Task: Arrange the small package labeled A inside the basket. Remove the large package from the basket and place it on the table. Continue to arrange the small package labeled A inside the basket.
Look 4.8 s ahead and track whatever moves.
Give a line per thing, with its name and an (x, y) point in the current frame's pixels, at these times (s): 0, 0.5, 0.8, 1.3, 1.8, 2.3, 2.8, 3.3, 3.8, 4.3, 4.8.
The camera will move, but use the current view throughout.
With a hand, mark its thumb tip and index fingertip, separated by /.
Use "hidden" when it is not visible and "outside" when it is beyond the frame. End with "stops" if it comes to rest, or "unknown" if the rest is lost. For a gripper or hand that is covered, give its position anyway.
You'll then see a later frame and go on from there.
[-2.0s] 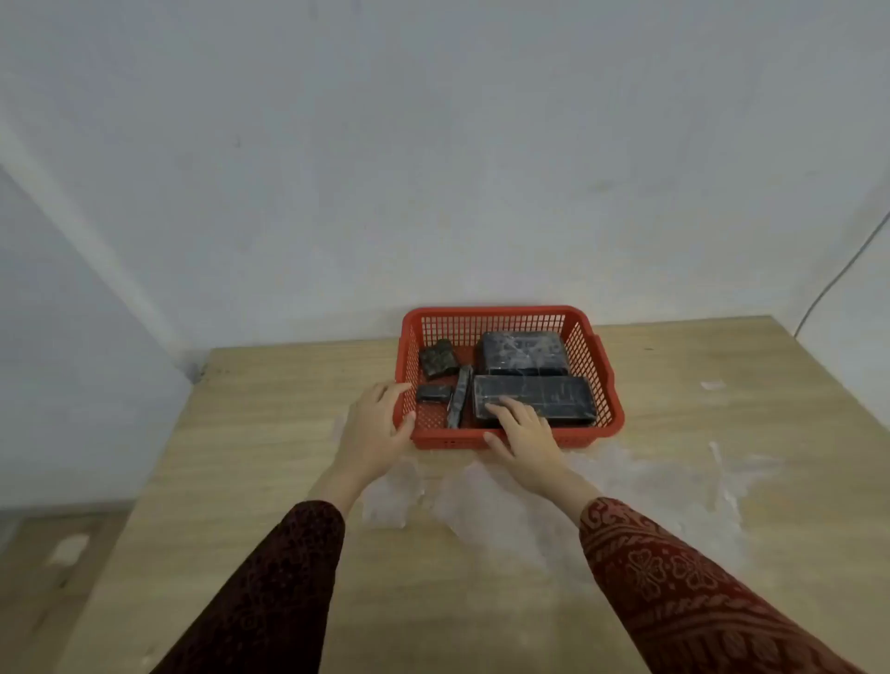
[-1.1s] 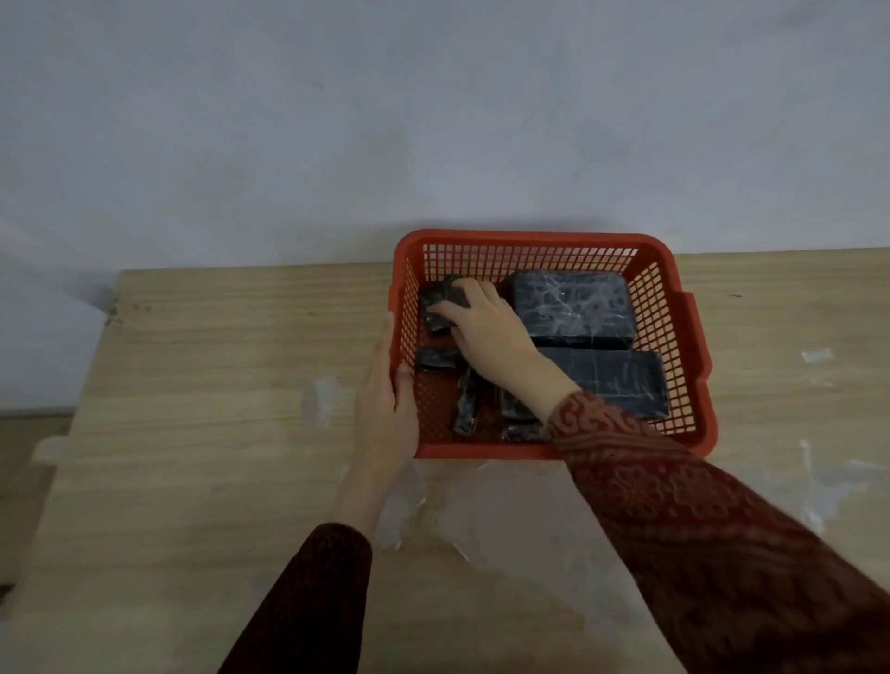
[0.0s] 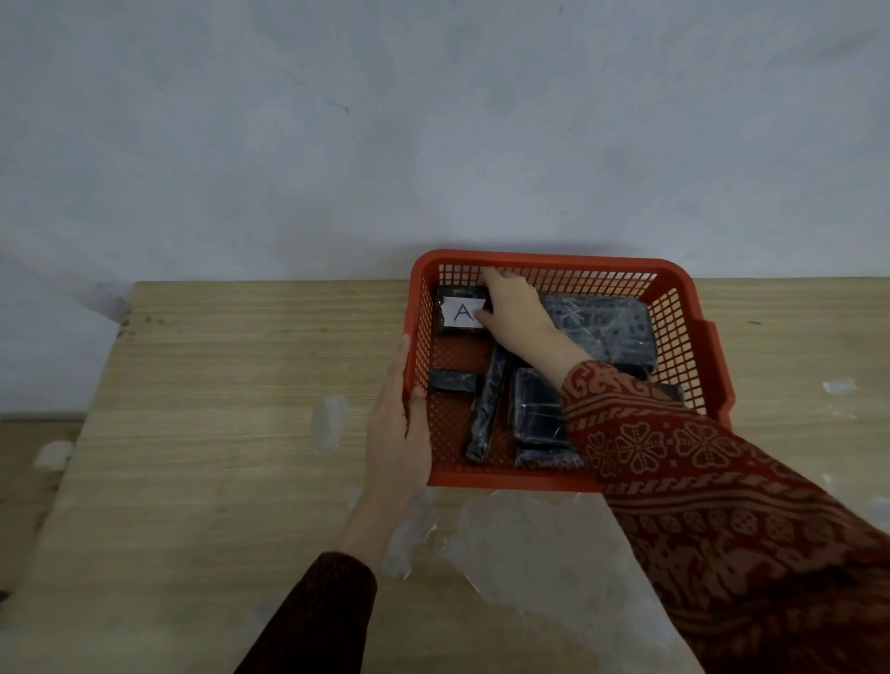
tiny black package labeled A: (453, 381) (448, 380) (454, 358) (453, 350) stops
small flat black package with wide A label: hidden hidden hidden hidden hidden hidden (596, 428) (596, 428) (574, 416) (564, 398) (455, 361)
long flat black wrapped package: (556, 406) (556, 406) (556, 406) (556, 406) (597, 415) (607, 414) (836, 612) (843, 670) outside stops
left hand: (416, 385)/(405, 338) (416, 386)/(405, 337) (414, 385)/(405, 336) (415, 386)/(405, 335) (416, 389)/(408, 344) (518, 493)/(523, 466) (524, 496)/(525, 477) (520, 512)/(519, 457) (519, 509)/(524, 455) (438, 394)/(436, 358) (426, 393)/(409, 336)
right hand: (479, 313)/(484, 277) (457, 403)/(450, 361) (454, 355)/(461, 351) (462, 350)/(470, 339) (538, 419)/(537, 375) (602, 449)/(601, 371) (761, 584)/(832, 564) (739, 594)/(774, 548) (583, 451)/(582, 402) (579, 400)/(570, 388) (476, 366)/(461, 352)

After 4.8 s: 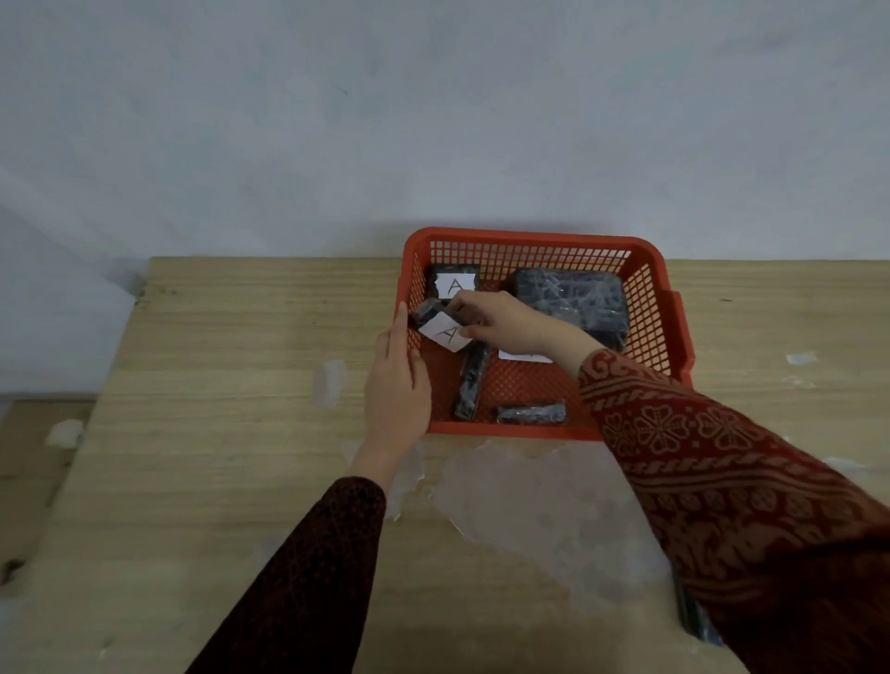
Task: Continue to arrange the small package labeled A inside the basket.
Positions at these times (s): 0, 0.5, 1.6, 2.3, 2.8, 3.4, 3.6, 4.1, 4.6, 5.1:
thin stick-shaped black package labeled A: (471, 378) (471, 378) (471, 378) (471, 378) (471, 378) (501, 369) (499, 368) (496, 341) (500, 344) (495, 380)
small flat black package with wide A label: (442, 327) (452, 348) stops
short narrow black package labeled A: (531, 413) (531, 413) (561, 416) (491, 379) (453, 387) (455, 382) (455, 382) (452, 380) stops
left hand: (414, 351)/(399, 299) (413, 351)/(397, 300) (436, 362)/(442, 345) (447, 404)/(450, 407) stops
right hand: (461, 331)/(448, 319) (465, 339)/(456, 328) (572, 423)/(565, 405) (488, 387)/(490, 371) (460, 383)/(461, 366) (502, 370)/(521, 360) (483, 386)/(493, 364) (473, 378)/(479, 363) (504, 377)/(515, 351) (515, 390)/(518, 389)

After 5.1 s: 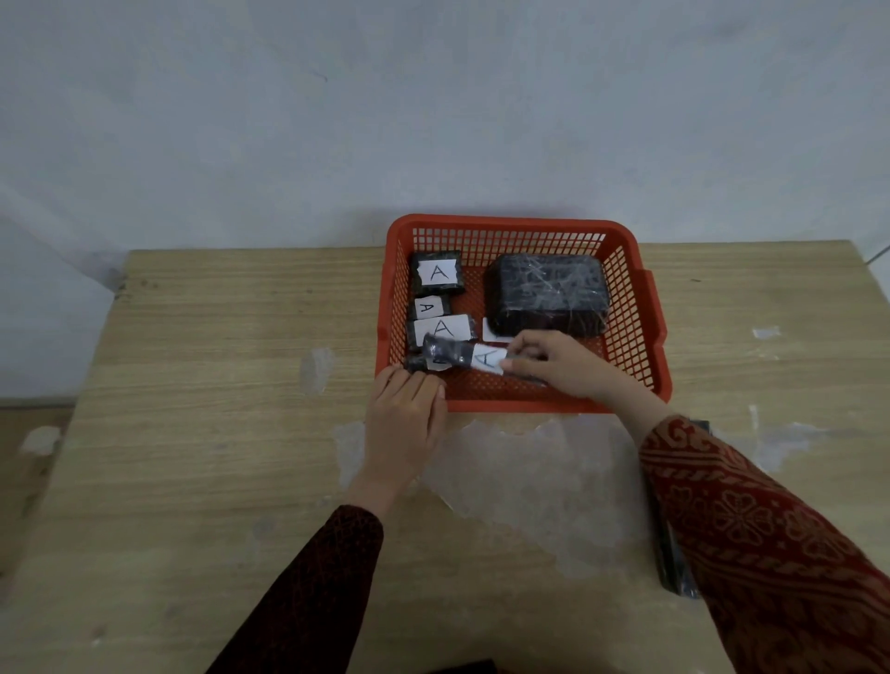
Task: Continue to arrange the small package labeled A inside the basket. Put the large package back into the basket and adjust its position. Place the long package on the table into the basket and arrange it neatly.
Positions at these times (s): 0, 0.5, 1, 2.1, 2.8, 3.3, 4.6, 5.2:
thin stick-shaped black package labeled A: (480, 359) (467, 383) (468, 389) (492, 392) stops
large thick black wrapped package: (548, 293) (548, 293) (548, 293) (562, 275) (561, 280) (549, 273) (555, 281) (555, 281)
long flat black wrapped package: (672, 535) (672, 535) (672, 535) (672, 535) (672, 535) (672, 535) (713, 516) outside
left hand: (434, 384)/(436, 390) (433, 383)/(435, 393) (436, 385)/(437, 396) (488, 249)/(491, 247) (502, 265)/(499, 251) (508, 277)/(491, 252) (649, 486)/(707, 472) (832, 439)/(804, 395)
right hand: (500, 367)/(502, 368) (475, 387)/(485, 380) (485, 383)/(486, 373) (586, 318)/(618, 252) (604, 267)/(634, 240) (565, 306)/(588, 251) (665, 583)/(702, 526) outside

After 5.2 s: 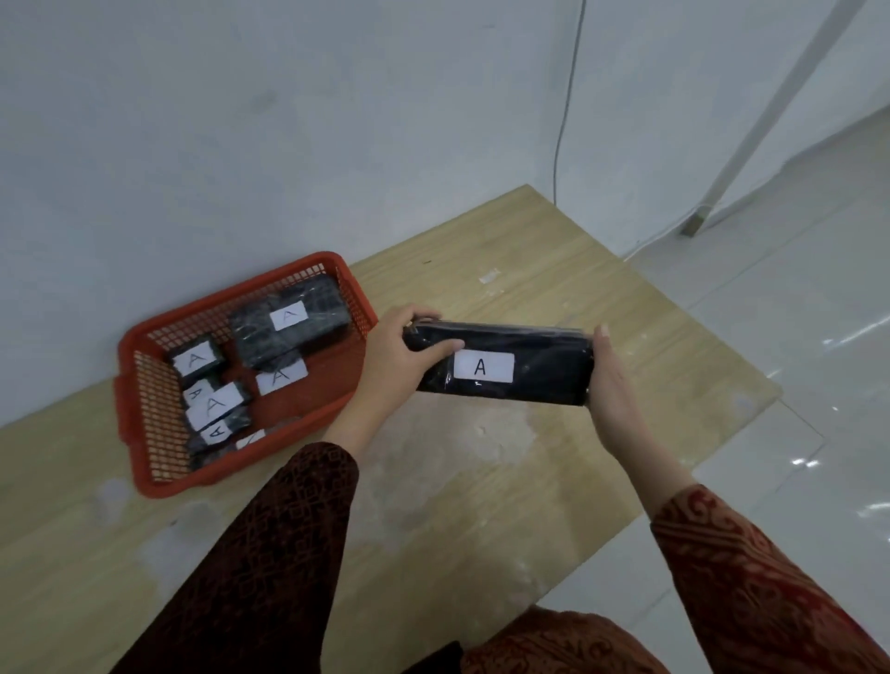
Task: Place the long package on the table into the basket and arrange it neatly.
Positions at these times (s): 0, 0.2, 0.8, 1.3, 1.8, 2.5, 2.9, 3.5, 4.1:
long flat black wrapped package: (501, 364) (435, 339) (300, 358) (297, 365) (303, 374) (309, 374) (302, 373) stops
left hand: (456, 341)/(435, 319) (385, 322)/(352, 315) (259, 378)/(246, 378) (260, 383)/(253, 387) (260, 392)/(251, 402) (271, 399)/(249, 391) (268, 413)/(269, 441) (263, 421)/(257, 459) (216, 416)/(209, 388)
right hand: (584, 325)/(548, 341) (488, 316)/(483, 314) (348, 343)/(343, 302) (342, 362)/(344, 315) (337, 369)/(341, 323) (322, 394)/(336, 373) (308, 398)/(336, 371) (307, 421)/(337, 371) (308, 421)/(334, 372)

